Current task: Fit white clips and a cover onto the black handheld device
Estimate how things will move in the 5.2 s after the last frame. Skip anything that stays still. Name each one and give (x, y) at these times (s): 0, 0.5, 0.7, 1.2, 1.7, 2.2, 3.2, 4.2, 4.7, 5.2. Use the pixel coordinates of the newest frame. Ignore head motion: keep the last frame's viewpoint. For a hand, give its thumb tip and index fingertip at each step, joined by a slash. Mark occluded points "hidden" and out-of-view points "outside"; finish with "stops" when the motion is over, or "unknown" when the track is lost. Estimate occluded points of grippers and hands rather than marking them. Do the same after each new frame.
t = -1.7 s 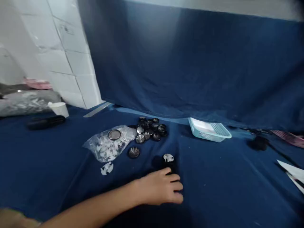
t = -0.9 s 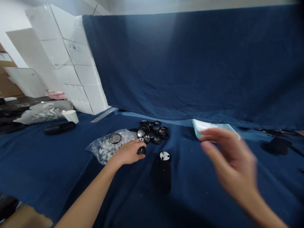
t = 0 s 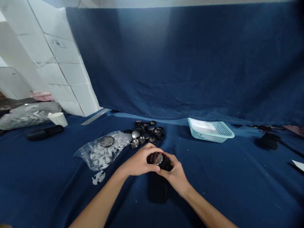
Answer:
black handheld device: (159, 182) (160, 180) (164, 174) (166, 173) (161, 162) (170, 173) (170, 172) (175, 169) (177, 177) (167, 174)
round black and silver cover: (157, 159) (159, 156) (160, 156) (161, 155) (161, 154) (161, 154) (159, 154) (169, 149) (171, 154) (162, 155)
left hand: (160, 170)/(164, 152) (166, 165)/(161, 155) (166, 155)/(158, 157) (157, 150)/(158, 154) (156, 144)/(157, 160) (162, 158)/(165, 148) (163, 158)/(160, 144) (167, 163)/(156, 140) (175, 164)/(167, 147) (166, 164)/(161, 147)
right hand: (157, 169)/(161, 153) (161, 166)/(162, 152) (164, 166)/(164, 150) (166, 157)/(165, 147) (161, 168)/(160, 152) (171, 151)/(161, 154) (169, 152)/(166, 148) (177, 150)/(164, 152) (176, 153)/(165, 156) (172, 154)/(159, 161)

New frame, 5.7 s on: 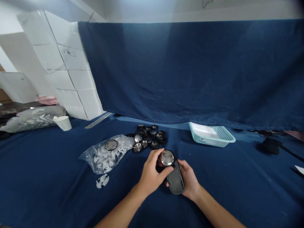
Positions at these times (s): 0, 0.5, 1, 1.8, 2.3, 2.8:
black handheld device: (174, 175) (171, 175) (164, 181) (90, 155) (37, 153) outside
round black and silver cover: (166, 158) (160, 157) (161, 160) hidden hidden hidden
left hand: (170, 167)/(165, 150) (166, 161)/(161, 149) (157, 157)/(159, 159) (91, 140)/(92, 143) unknown
right hand: (175, 160)/(167, 165) (175, 158)/(166, 156) (169, 162)/(168, 157) unknown

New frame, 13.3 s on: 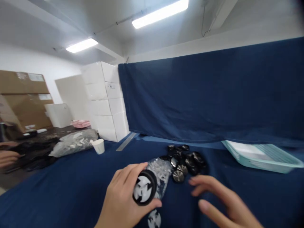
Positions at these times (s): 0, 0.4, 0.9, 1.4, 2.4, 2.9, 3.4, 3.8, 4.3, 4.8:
black handheld device: (144, 192) (218, 201) (232, 199) (241, 188) (226, 173) outside outside outside outside outside
white plastic clip: (143, 188) (217, 192) (233, 184) (232, 173) (214, 171) (216, 173) (216, 170) (244, 176) (214, 175) (157, 138)
left hand: (155, 198)/(144, 166) (241, 217)/(209, 171) (246, 200)/(230, 176) (235, 182)/(232, 162) (219, 174)/(207, 161) (220, 176)/(210, 165) (219, 170)/(215, 165) (241, 170)/(250, 175) (212, 177)/(212, 175) (165, 144)/(151, 139)
right hand: (199, 213)/(189, 181) (237, 190)/(194, 185) (238, 167)/(204, 172) (238, 156)/(217, 162) (231, 156)/(217, 160) outside outside outside outside outside

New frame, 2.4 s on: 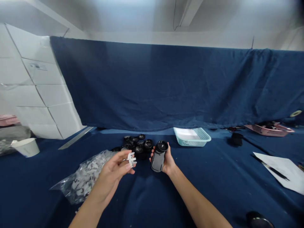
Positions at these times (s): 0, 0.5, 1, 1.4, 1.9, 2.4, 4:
black handheld device: (159, 157) (260, 161) (252, 162) (249, 163) (249, 166) stops
white plastic clip: (132, 160) (148, 159) (152, 156) (165, 157) (146, 161) (92, 135) hidden
white plastic clip: (84, 209) (84, 209) (84, 209) (84, 209) (84, 209) (84, 209) (91, 203)
left hand: (132, 162)/(131, 152) (148, 161)/(147, 153) (152, 156)/(153, 152) (164, 153)/(170, 156) (144, 163)/(144, 162) (99, 140)/(83, 137) (95, 212)/(100, 191)
right hand: (166, 143)/(155, 147) (273, 142)/(244, 146) (254, 154)/(246, 153) (253, 157)/(244, 153) (252, 160)/(243, 155) (253, 159)/(245, 155) (257, 161)/(246, 157)

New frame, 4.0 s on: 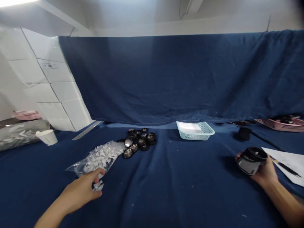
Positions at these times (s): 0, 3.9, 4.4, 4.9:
black handheld device: (251, 161) (172, 177) stops
white plastic clip: (98, 184) (172, 154) (168, 158) (170, 155)
left hand: (101, 191)/(105, 175) (175, 158)/(172, 155) (172, 161)/(174, 154) (169, 155)/(171, 152)
right hand: (261, 155)/(250, 151) (194, 142)/(191, 138) (174, 172)/(177, 148) (172, 171)/(175, 153)

